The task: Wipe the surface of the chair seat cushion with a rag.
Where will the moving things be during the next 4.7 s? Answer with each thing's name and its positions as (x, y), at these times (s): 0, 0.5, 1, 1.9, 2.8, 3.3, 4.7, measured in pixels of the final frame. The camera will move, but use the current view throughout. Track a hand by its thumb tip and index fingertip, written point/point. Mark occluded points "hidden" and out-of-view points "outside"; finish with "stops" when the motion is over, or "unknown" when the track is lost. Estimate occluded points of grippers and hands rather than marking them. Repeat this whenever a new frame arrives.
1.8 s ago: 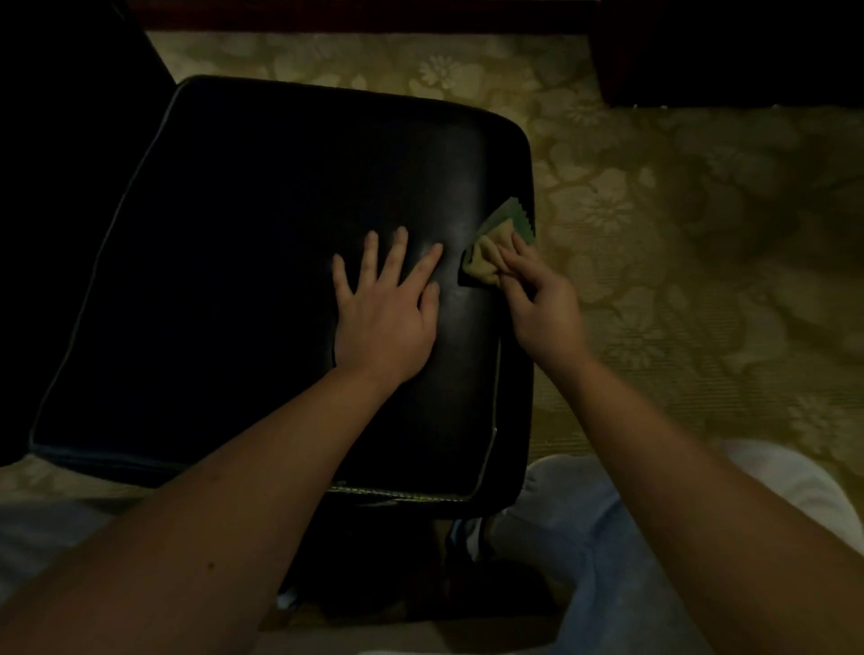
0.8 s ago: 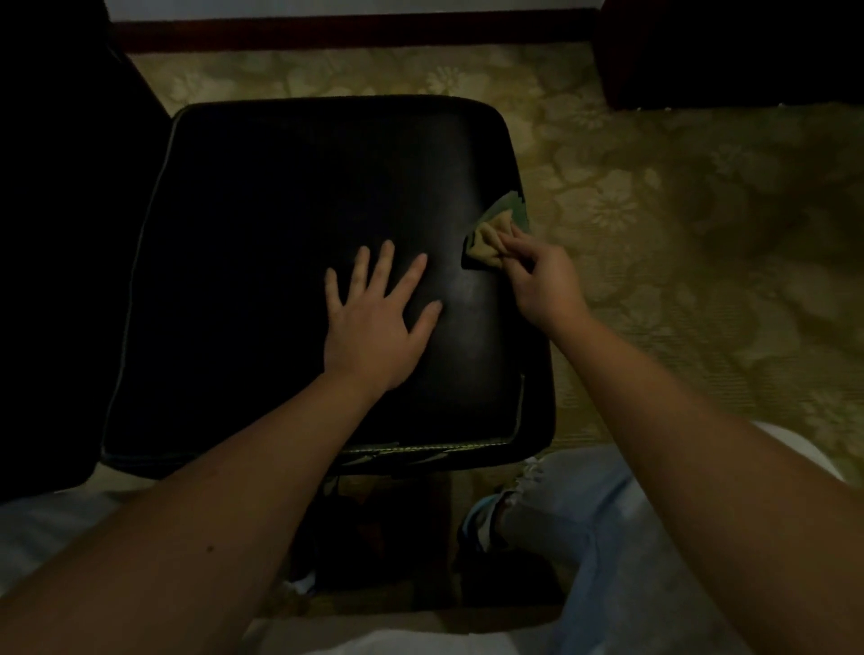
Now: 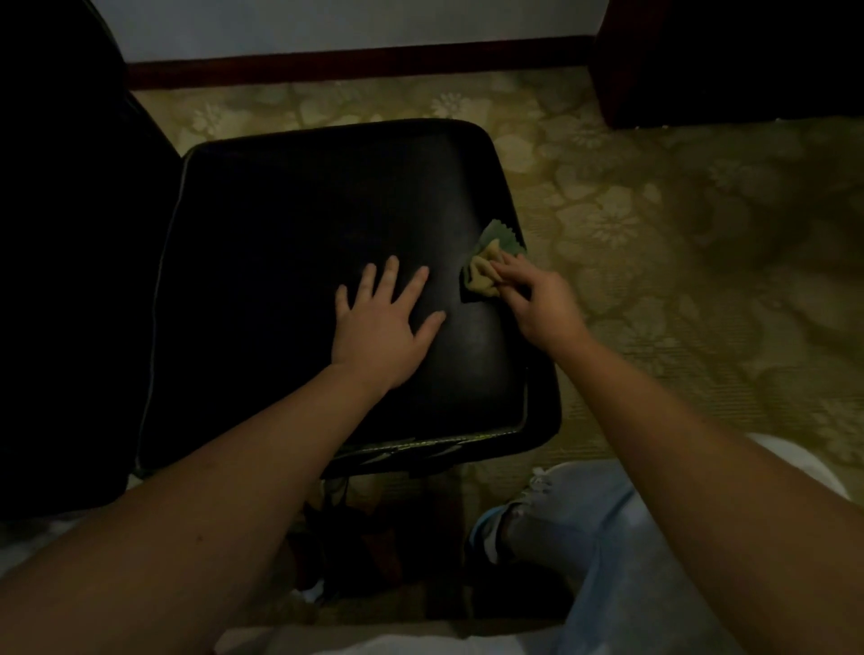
green and tan rag: (493, 261) (503, 292) (507, 300) (507, 295) (525, 344) (526, 359) (530, 343)
left hand: (438, 308)/(422, 261) (443, 317)/(428, 268) (443, 333)/(431, 281) (447, 325)/(431, 276) (476, 369)/(460, 307) (477, 367)/(460, 307) (456, 366)/(444, 308)
right hand: (498, 290)/(488, 265) (510, 325)/(499, 295) (516, 332)/(504, 303) (516, 323)/(505, 297) (535, 376)/(527, 341) (533, 397)/(526, 358) (536, 369)/(531, 336)

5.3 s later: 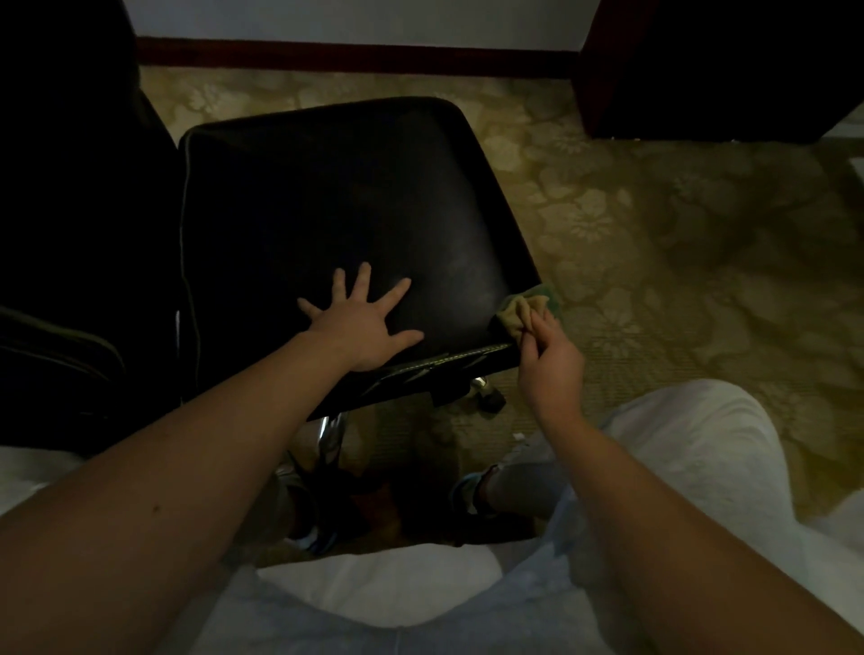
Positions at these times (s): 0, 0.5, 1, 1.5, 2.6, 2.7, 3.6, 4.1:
green and tan rag: (525, 312) (520, 313) (512, 314) (507, 315) (507, 320) (506, 320) (491, 318) (484, 321)
left hand: (423, 331)/(405, 275) (419, 335)/(403, 281) (419, 333)/(404, 279) (421, 334)/(405, 279) (425, 331)/(407, 276) (426, 331)/(408, 276) (395, 326)/(366, 270) (387, 335)/(355, 276)
right hand: (525, 334)/(525, 307) (515, 338)/(519, 318) (503, 341)/(506, 320) (490, 347)/(492, 321) (500, 339)/(499, 313) (495, 343)/(499, 314) (476, 343)/(478, 318) (464, 342)/(465, 320)

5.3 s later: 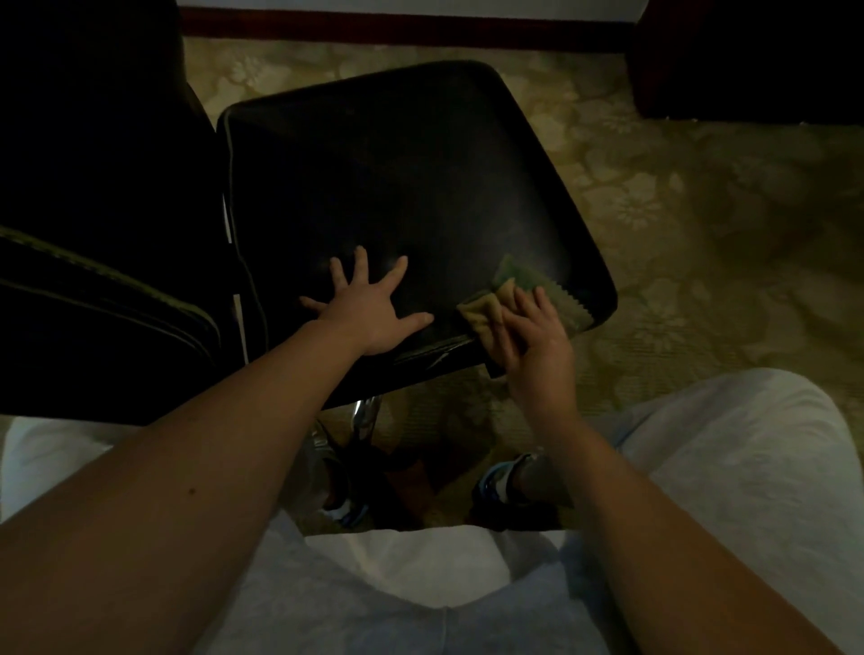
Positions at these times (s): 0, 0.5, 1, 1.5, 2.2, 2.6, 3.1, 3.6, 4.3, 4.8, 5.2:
green and tan rag: (520, 305) (505, 307) (501, 310) (514, 316) (484, 322) (492, 314) (504, 320) (492, 313) (463, 324) (458, 318) (449, 327)
left hand: (434, 314)/(404, 253) (429, 315)/(402, 253) (429, 315)/(402, 253) (425, 317)/(400, 253) (422, 317)/(397, 253) (399, 299)/(377, 250) (378, 325)/(361, 265) (358, 308)/(359, 265) (344, 314)/(359, 269) (321, 327)/(360, 268) (323, 324)/(360, 268)
right hand: (498, 326)/(496, 304) (474, 333)/(473, 312) (466, 335)/(466, 315) (484, 344)/(479, 329) (451, 351)/(448, 337) (459, 335)/(455, 318) (473, 339)/(471, 321) (463, 328)/(462, 315) (429, 347)/(428, 325) (428, 339)/(429, 323) (424, 355)/(418, 335)

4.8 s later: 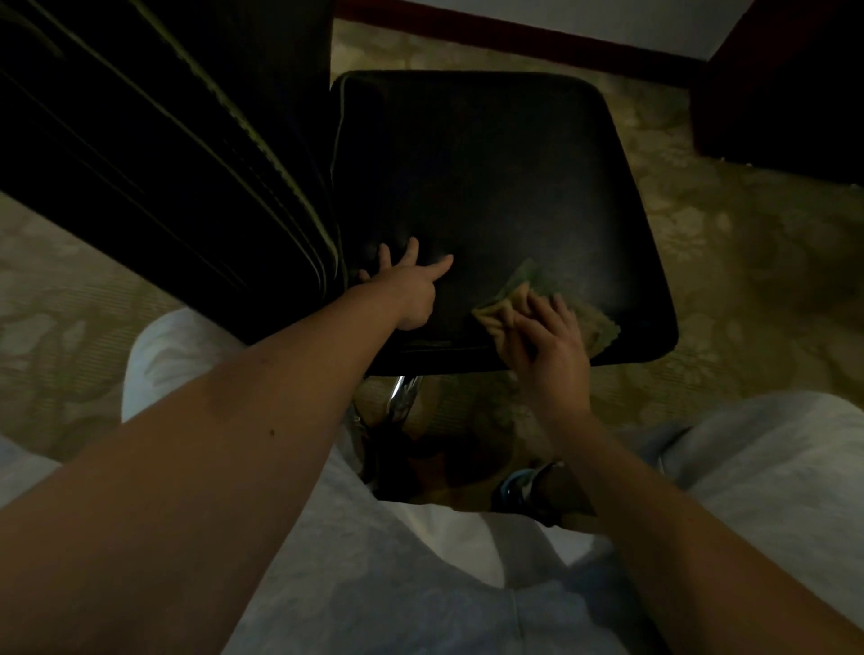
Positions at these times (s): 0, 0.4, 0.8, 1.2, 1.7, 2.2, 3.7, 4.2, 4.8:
green and tan rag: (543, 316) (534, 323) (506, 331) (518, 327) (518, 308) (471, 302) (428, 313) (407, 311) (423, 318)
left hand: (406, 304)/(450, 254) (408, 301)/(449, 254) (411, 301)/(449, 255) (414, 297)/(451, 255) (416, 283)/(430, 230) (487, 312)/(490, 283) (454, 326)/(419, 288) (432, 324)/(396, 284) (454, 331)/(415, 294)
right hand: (511, 331)/(510, 317) (506, 346)/(500, 326) (470, 352)/(465, 333) (482, 346)/(479, 323) (479, 324)/(477, 304) (551, 287)/(540, 265) (514, 286)/(522, 251) (509, 282)/(511, 246) (491, 265)/(499, 230)

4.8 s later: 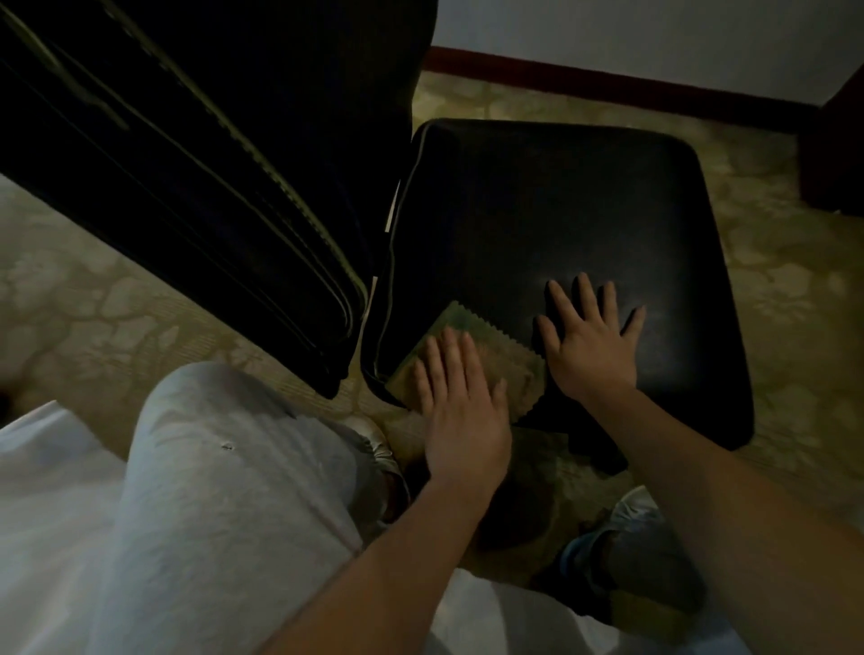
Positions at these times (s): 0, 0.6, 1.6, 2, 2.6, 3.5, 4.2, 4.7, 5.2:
green and tan rag: (466, 365) (451, 357) (443, 366) (448, 370) (423, 365) (429, 338) (431, 327) (432, 326) (432, 302)
black leather swivel chair: (556, 277) (559, 278) (550, 278) (555, 274) (554, 274) (568, 278) (574, 273) (572, 270) (566, 266)
left hand: (496, 381)/(460, 339) (476, 363)/(438, 327) (475, 384)/(459, 334) (487, 395)/(453, 343) (483, 405)/(441, 342) (477, 353)/(451, 297) (472, 336)/(417, 289) (474, 336)/(420, 289) (466, 309)/(423, 265)
right hand: (544, 316)/(556, 280) (535, 318)/(551, 283) (515, 316)/(544, 279) (518, 315)/(548, 280) (518, 315)/(546, 279) (525, 315)/(550, 278) (528, 315)/(552, 278) (529, 316)/(553, 278) (506, 289)/(522, 246)

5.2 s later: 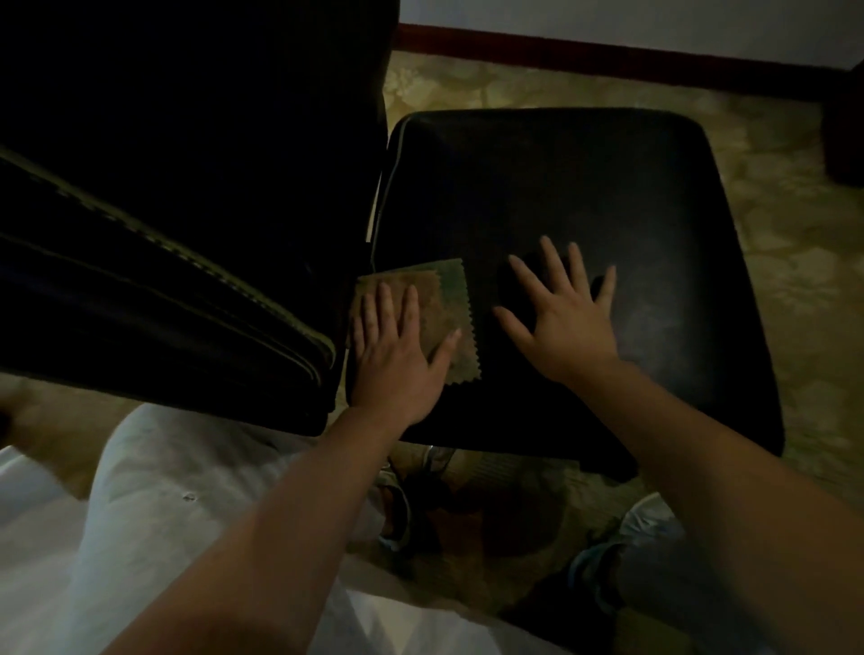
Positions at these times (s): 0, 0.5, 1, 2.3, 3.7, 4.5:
green and tan rag: (416, 321) (413, 300) (412, 314) (406, 326) (422, 274) (425, 270)
left hand: (452, 329)/(405, 280) (436, 300)/(406, 259) (447, 316)/(405, 272) (439, 332)/(391, 285) (455, 278)/(397, 236) (467, 278)/(403, 233)
right hand: (497, 305)/(514, 255) (479, 293)/(493, 251) (480, 292)/(494, 249) (478, 294)/(495, 252) (488, 241)/(492, 213) (483, 226)/(489, 200)

